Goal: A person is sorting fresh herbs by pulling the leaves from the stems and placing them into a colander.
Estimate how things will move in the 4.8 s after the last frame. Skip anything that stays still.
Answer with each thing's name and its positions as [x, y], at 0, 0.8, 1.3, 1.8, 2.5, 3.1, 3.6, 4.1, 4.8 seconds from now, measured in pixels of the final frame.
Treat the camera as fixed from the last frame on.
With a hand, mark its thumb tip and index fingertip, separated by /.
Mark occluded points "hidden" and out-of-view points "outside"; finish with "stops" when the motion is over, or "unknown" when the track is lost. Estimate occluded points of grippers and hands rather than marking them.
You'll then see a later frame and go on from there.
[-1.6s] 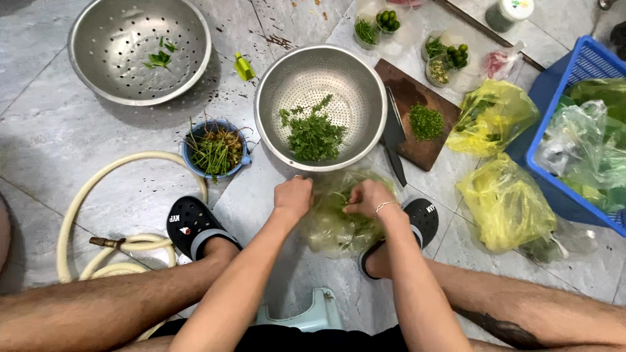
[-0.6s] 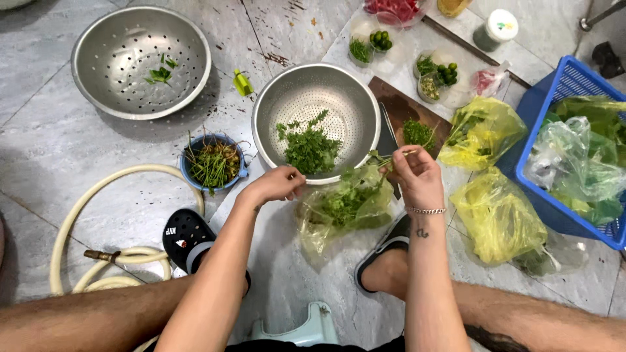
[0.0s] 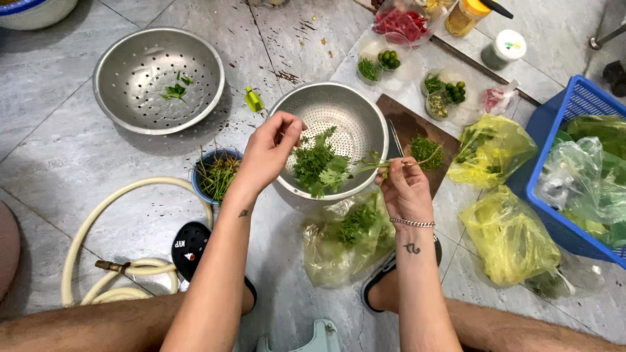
cilantro sprig: [367, 167] [374, 156] [368, 160] [366, 162] [376, 148] [373, 152] [378, 151] [374, 157] [367, 160]
left hand: [298, 124]/[304, 129] [341, 148]/[344, 150] [363, 179]/[363, 175] [359, 170]/[357, 173] [302, 120]/[314, 120] [356, 171]/[358, 170] [344, 149]/[351, 152] [355, 161]/[355, 171] [361, 179]/[369, 165]
right hand: [395, 162]/[395, 162] [391, 153]/[400, 158] [379, 157]/[387, 160] [376, 160]/[382, 162] [407, 154]/[410, 163] [394, 154]/[399, 161] [411, 151]/[406, 162] [394, 155]/[396, 161] [376, 160]/[376, 162]

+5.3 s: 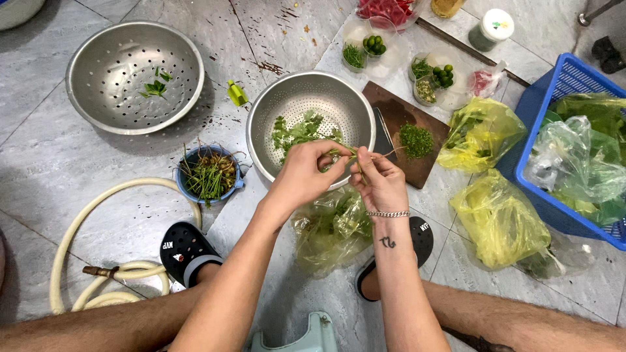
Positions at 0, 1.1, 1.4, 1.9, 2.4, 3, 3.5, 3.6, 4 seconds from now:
cilantro sprig: [349, 154] [361, 142] [360, 146] [356, 148] [356, 148] [355, 152] [355, 153] [355, 153] [370, 148]
left hand: [345, 160]/[350, 154] [293, 120]/[308, 119] [282, 115]/[298, 109] [274, 113]/[283, 123] [316, 150]/[316, 150] [322, 161]/[323, 157] [319, 157]/[322, 156] [315, 149]/[317, 148] [272, 112]/[281, 116]
right hand: [358, 152]/[360, 157] [390, 141]/[386, 148] [390, 142]/[386, 148] [381, 144]/[379, 147] [386, 143]/[382, 146] [373, 147]/[377, 148] [371, 147]/[373, 148] [371, 147]/[371, 148] [396, 141]/[392, 147]

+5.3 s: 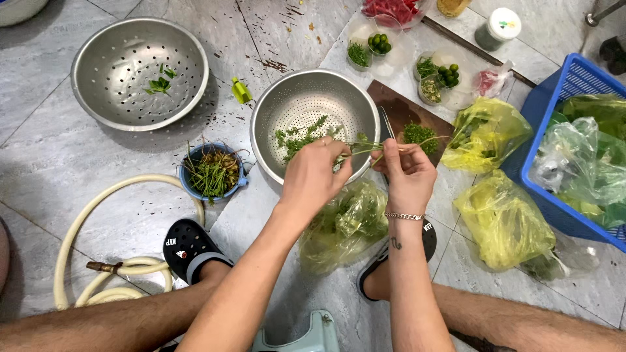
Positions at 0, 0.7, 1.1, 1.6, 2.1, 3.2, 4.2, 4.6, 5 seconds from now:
cilantro sprig: [369, 148] [379, 142] [377, 148] [374, 149] [371, 147] [423, 155] [238, 161] hidden hidden
left hand: [347, 161]/[345, 160] [281, 110]/[291, 115] [340, 144]/[342, 140] [340, 160]/[344, 156] [339, 150]/[340, 146] [302, 133]/[309, 123] [147, 137]/[155, 130] [213, 125]/[214, 122] [349, 240]/[352, 244]
right hand: [388, 141]/[389, 148] [414, 139]/[408, 153] [401, 140]/[396, 155] [399, 140]/[392, 154] [393, 141]/[387, 156] [447, 146]/[435, 161] [249, 145]/[254, 153] [276, 196]/[281, 199] [373, 226]/[374, 232]

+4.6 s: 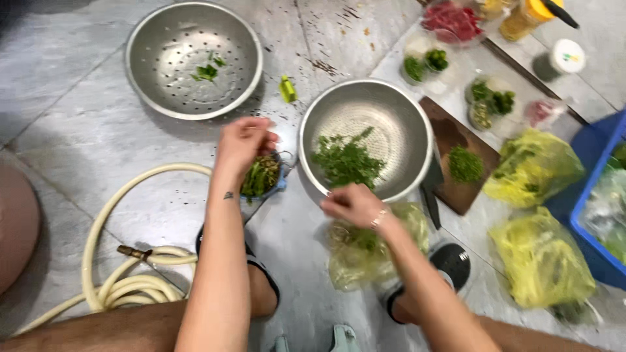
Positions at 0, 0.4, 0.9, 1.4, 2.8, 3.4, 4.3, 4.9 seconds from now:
translucent plastic bag of cilantro: [374, 244] [382, 244] [379, 246] [379, 246] [378, 250] [385, 237] [381, 242] [373, 243]
left hand: [269, 126]/[270, 123] [380, 257]/[381, 261] [334, 229]/[339, 216] [328, 242]/[343, 220] [360, 254]/[354, 247] [357, 224]/[337, 218] [332, 243]/[338, 216] [332, 237]/[340, 213]
right hand: [322, 207]/[324, 210] [407, 247]/[406, 253] [378, 237]/[371, 232] [358, 230]/[363, 226] [374, 215]/[378, 197] [311, 184]/[315, 174] [367, 231]/[360, 227] [395, 239]/[398, 232]

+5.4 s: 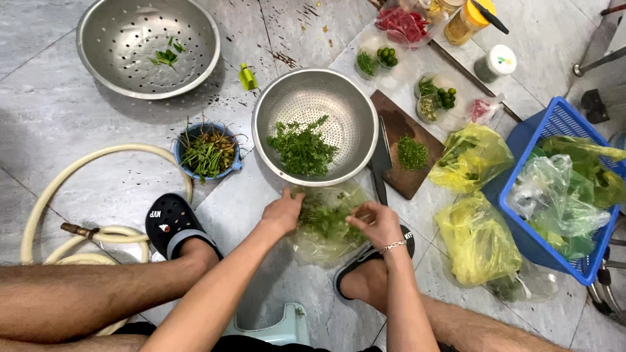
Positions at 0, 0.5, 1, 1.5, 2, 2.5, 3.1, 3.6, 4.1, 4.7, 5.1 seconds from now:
cilantro sprig: [336, 219] [347, 213] [363, 140] [373, 122] [360, 121] [362, 123] [373, 122] [367, 122] [364, 118] stops
left hand: [289, 221]/[301, 198] [288, 231]/[303, 201] [328, 79]/[322, 69] [345, 102]/[348, 98] [345, 126]/[346, 129] [349, 139]/[344, 135] [327, 96]/[327, 92] [355, 124]/[356, 116] [355, 133]/[359, 125] [360, 130]/[357, 127] [323, 98]/[330, 98]
right hand: [345, 223]/[352, 215] [363, 209]/[366, 203] [382, 139]/[389, 132] [396, 135]/[405, 132] [381, 135]/[391, 131] [379, 136]/[390, 133] [395, 138]/[400, 138] [390, 139]/[393, 138] [384, 137]/[388, 134] [381, 139]/[385, 135] [386, 141]/[391, 137]

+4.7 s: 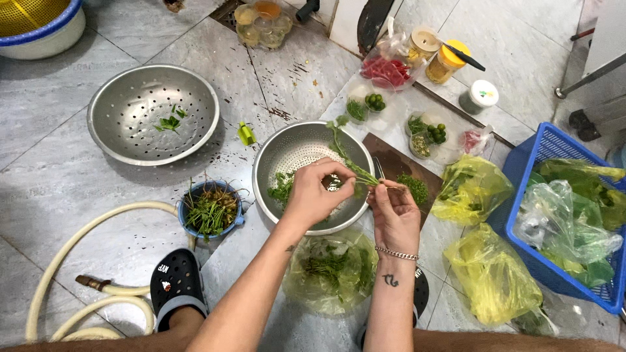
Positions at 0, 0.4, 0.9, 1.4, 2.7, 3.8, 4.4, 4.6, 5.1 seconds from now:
cilantro sprig: [356, 169] [359, 167] [359, 175] [354, 186] [352, 189] [354, 182] [357, 188] stops
left hand: [357, 181]/[354, 179] [319, 155]/[326, 153] [290, 143]/[307, 143] [330, 183]/[338, 174] [329, 187]/[332, 184] [343, 168]/[342, 159] [351, 189]/[353, 185] [350, 191]/[352, 188] [348, 187]/[346, 190]
right hand: [379, 186]/[382, 181] [384, 186]/[388, 181] [384, 188]/[387, 183] [374, 190]/[377, 183] [365, 193]/[371, 190] [366, 189]/[376, 181] [362, 191]/[370, 182] [359, 193]/[365, 183] [353, 193]/[359, 183]

